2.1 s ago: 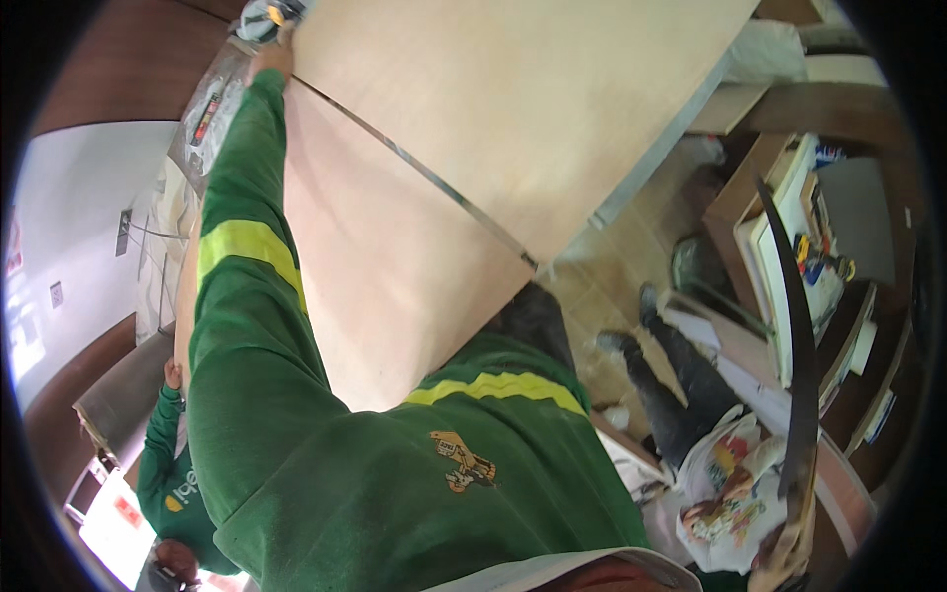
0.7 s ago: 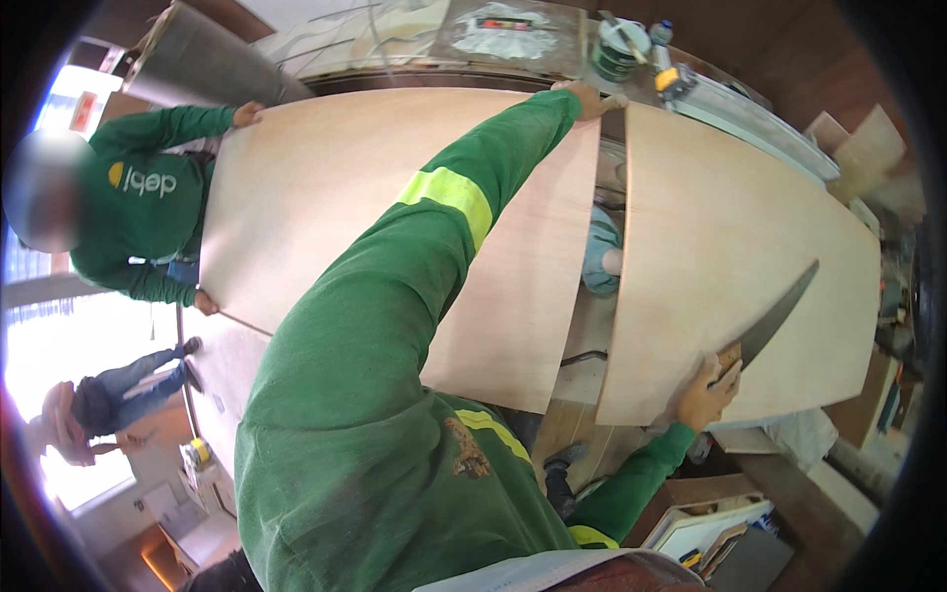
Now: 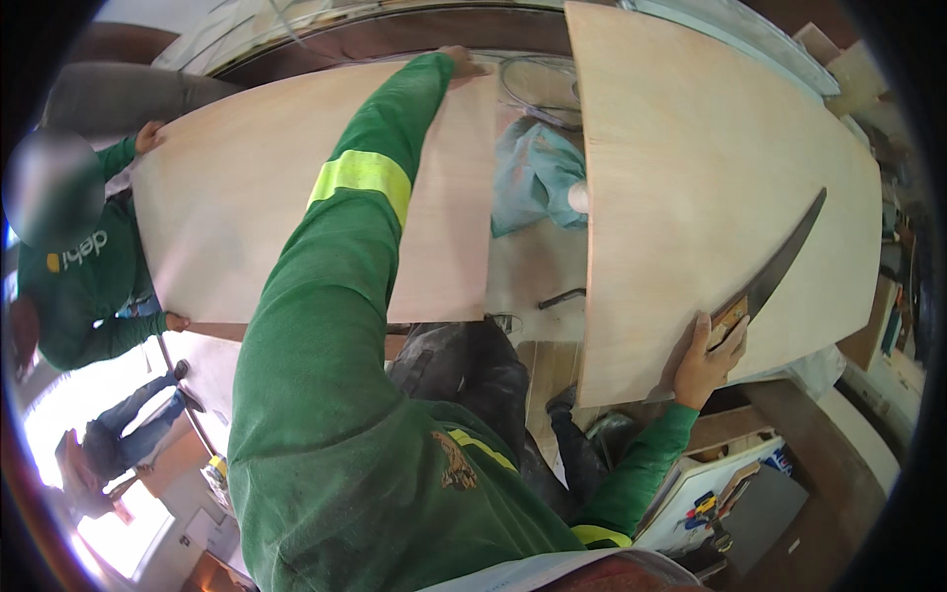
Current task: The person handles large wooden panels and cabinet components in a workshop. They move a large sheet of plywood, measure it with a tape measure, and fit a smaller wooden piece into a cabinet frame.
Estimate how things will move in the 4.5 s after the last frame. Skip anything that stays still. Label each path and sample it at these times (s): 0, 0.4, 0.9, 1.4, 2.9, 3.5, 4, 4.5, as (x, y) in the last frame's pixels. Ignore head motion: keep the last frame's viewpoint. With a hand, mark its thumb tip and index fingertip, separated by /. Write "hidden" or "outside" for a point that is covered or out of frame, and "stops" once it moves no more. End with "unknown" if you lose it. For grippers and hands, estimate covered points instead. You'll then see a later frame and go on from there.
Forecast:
hand saw with wooden handle: (772, 275) (768, 266) (779, 271) (781, 295) (621, 577) (495, 535) (436, 492) (412, 514)
large plywood panel: (718, 207) (695, 204) (667, 196) (776, 362) stops
shorter plywood panel: (318, 207) (322, 189) (339, 193) (326, 182) hidden hidden hidden hidden
left hand: (489, 71)/(466, 62) (464, 73)/(441, 60) (419, 78)/(400, 68) (407, 179)/(399, 179) (621, 473)/(619, 462) (535, 512)/(550, 516) (670, 419)/(686, 399) (621, 345)/(636, 320)
right hand: (708, 319)/(750, 319) (708, 319)/(749, 316) (711, 324)/(756, 318) (710, 337)/(745, 349) outside (447, 552)/(444, 551) (402, 476)/(399, 480) (410, 491)/(407, 489)

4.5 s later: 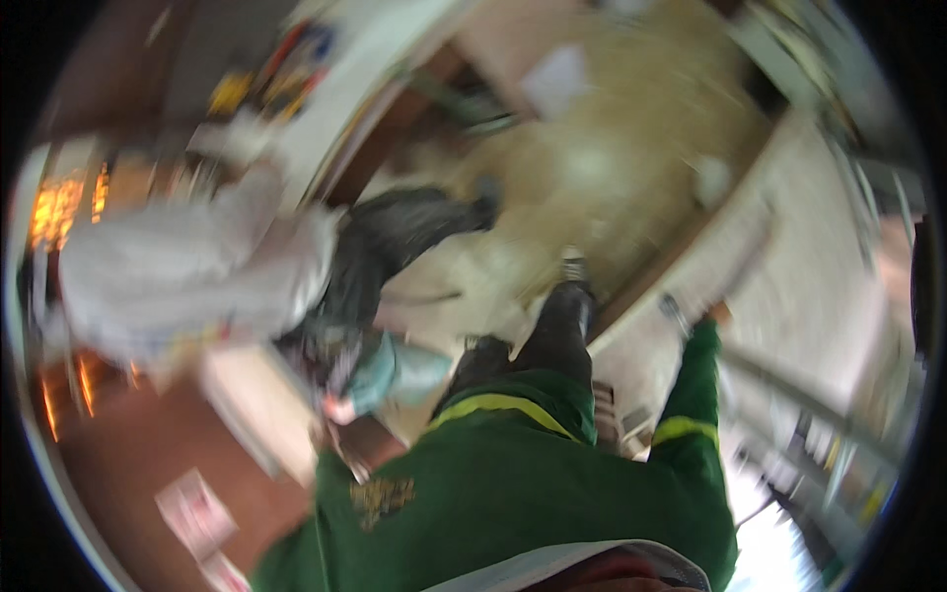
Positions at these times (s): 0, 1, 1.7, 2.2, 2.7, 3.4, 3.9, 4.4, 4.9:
large plywood panel: (259, 403) (254, 387) (226, 435) (207, 452) (168, 407) (166, 376) (158, 344) (146, 285) (154, 262)
left hand: (328, 406)/(320, 403) (311, 461)/(322, 454) (275, 488)/(275, 485) (232, 492)/(232, 488) (166, 487)/(167, 483) (156, 432)/(158, 426) (151, 387)/(155, 386) (122, 363)/(133, 365) (111, 345)/(114, 359)
right hand: (707, 294)/(709, 298) (447, 339)/(452, 325) (270, 420)/(269, 397) (228, 464)/(214, 459) (151, 437)/(142, 442) (142, 372)/(136, 371) (149, 303)/(147, 308) (113, 254)/(111, 256) (106, 198)/(105, 193)

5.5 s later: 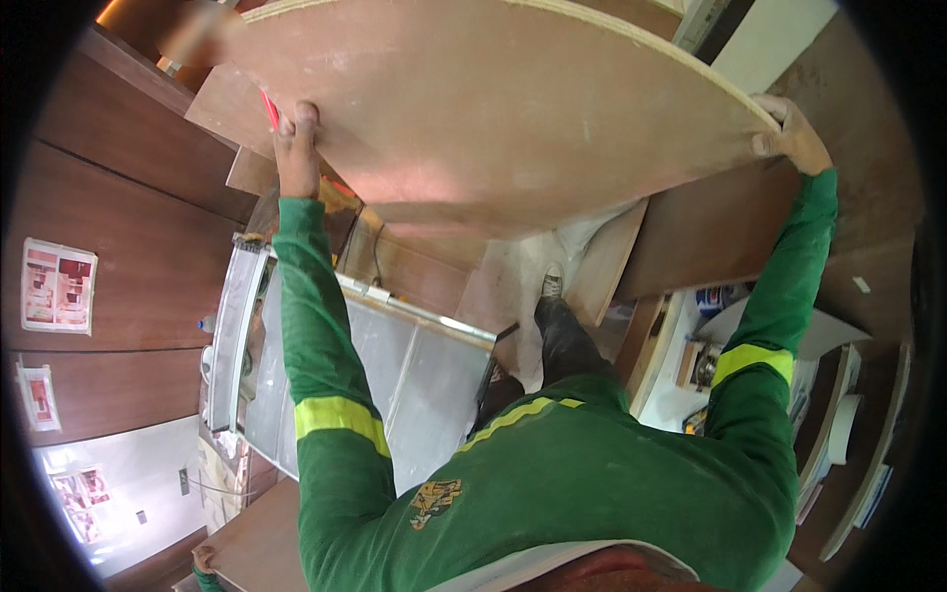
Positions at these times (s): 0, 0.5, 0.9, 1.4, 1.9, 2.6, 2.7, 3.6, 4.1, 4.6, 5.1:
large plywood panel: (496, 118) (498, 41) (513, 18) (564, 53) (544, 64) (541, 103) (535, 105) (548, 94) (543, 104) (534, 99) (534, 95)
left hand: (304, 108)/(318, 109) (372, 80)/(361, 86) (478, 63)/(457, 51) (559, 153)/(549, 128) (535, 199)/(524, 181) (549, 215)/(534, 204) (549, 208)/(534, 197) (550, 212)/(531, 207) (538, 216)/(523, 210) (533, 212)/(524, 207) (530, 210)/(519, 205)
right hand: (758, 142)/(739, 104) (678, 58)/(671, 55) (596, 67)/(612, 62) (549, 95)/(576, 75) (540, 84)/(554, 75) (544, 76)/(549, 82) (539, 74)/(544, 81) (540, 170)/(551, 167) (547, 161)/(558, 156) (552, 152)/(553, 157) (591, 125)/(598, 130)

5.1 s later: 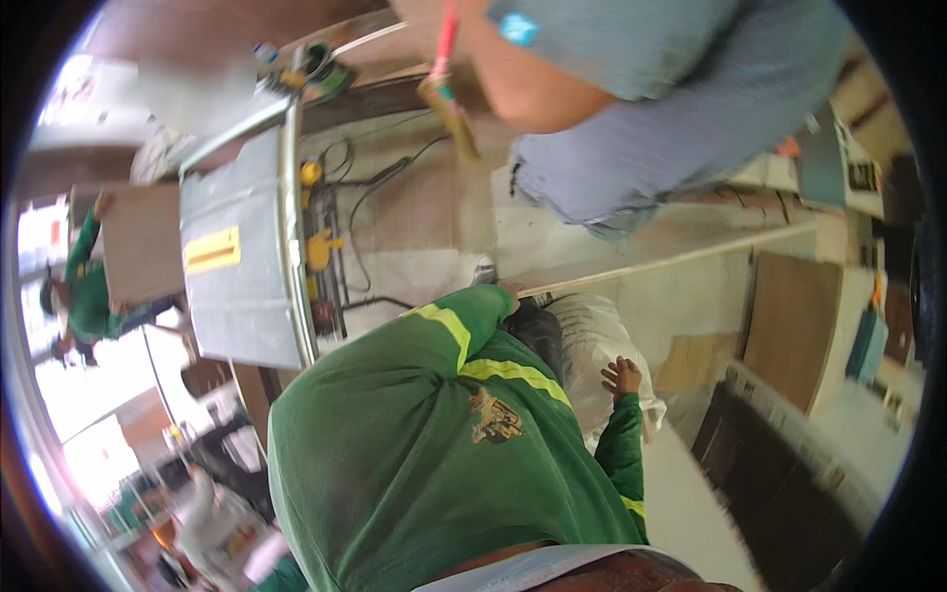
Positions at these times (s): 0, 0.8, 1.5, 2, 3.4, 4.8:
large plywood panel: (658, 259) (667, 239) (673, 231) (663, 240) (481, 266) (602, 275)
left hand: (511, 302)/(518, 286) (504, 272)/(512, 254) (508, 260)/(506, 241) (501, 271)/(507, 253) (443, 290)/(444, 284) (430, 251)/(436, 238)
right hand: (618, 354)/(624, 355) (582, 366)/(580, 364) (580, 369)/(582, 360) (577, 358)/(576, 359) (580, 366)/(579, 361) (576, 352)/(575, 352)

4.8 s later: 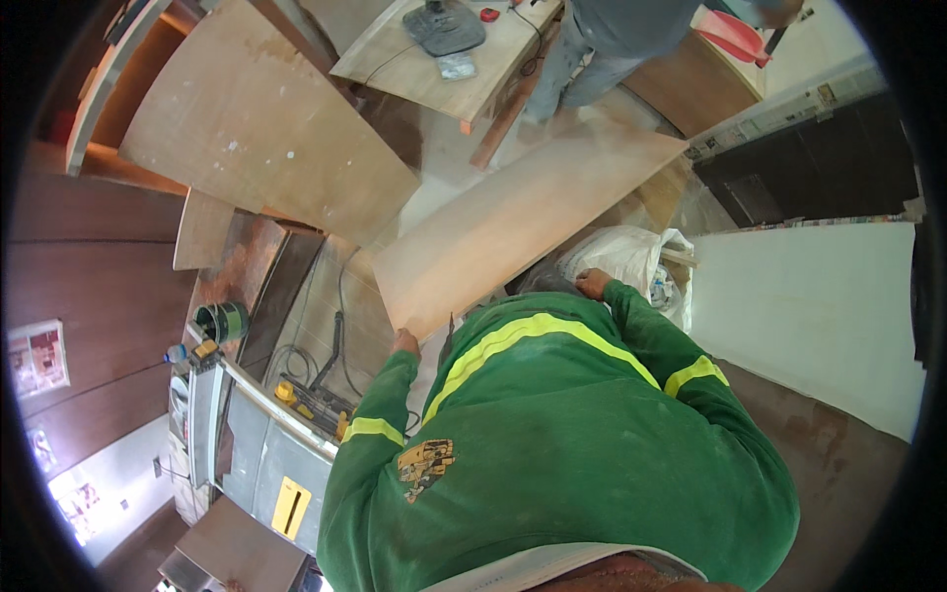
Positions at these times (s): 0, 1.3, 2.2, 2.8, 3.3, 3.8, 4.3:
large plywood panel: (518, 222) (505, 182) (477, 173) (498, 180) (476, 135) (469, 72) (330, 84)
left hand: (407, 350)/(401, 338) (342, 318)/(340, 307) (366, 268)/(352, 266) (470, 177)/(467, 168) (410, 167)/(401, 158) (343, 145)/(325, 140) (204, 206)/(213, 202)
right hand: (567, 283)/(568, 283) (571, 133)/(571, 155) (545, 84)/(543, 59) (566, 84)/(558, 87) outside (339, 89)/(327, 90) outside

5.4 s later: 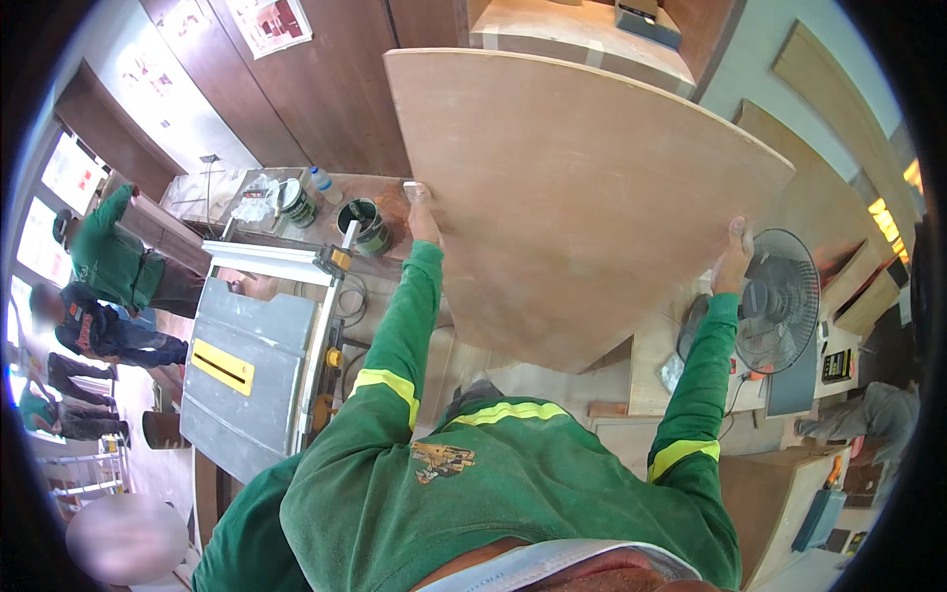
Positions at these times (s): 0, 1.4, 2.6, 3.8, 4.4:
left hand: (418, 189)/(431, 186) (457, 422)/(457, 427) (389, 534)/(393, 535) (192, 412)/(178, 398) (188, 394)/(198, 395)
right hand: (739, 220)/(734, 215) (557, 356)/(561, 354) (290, 473)/(278, 453) (274, 460)/(280, 458) (273, 456)/(286, 450)

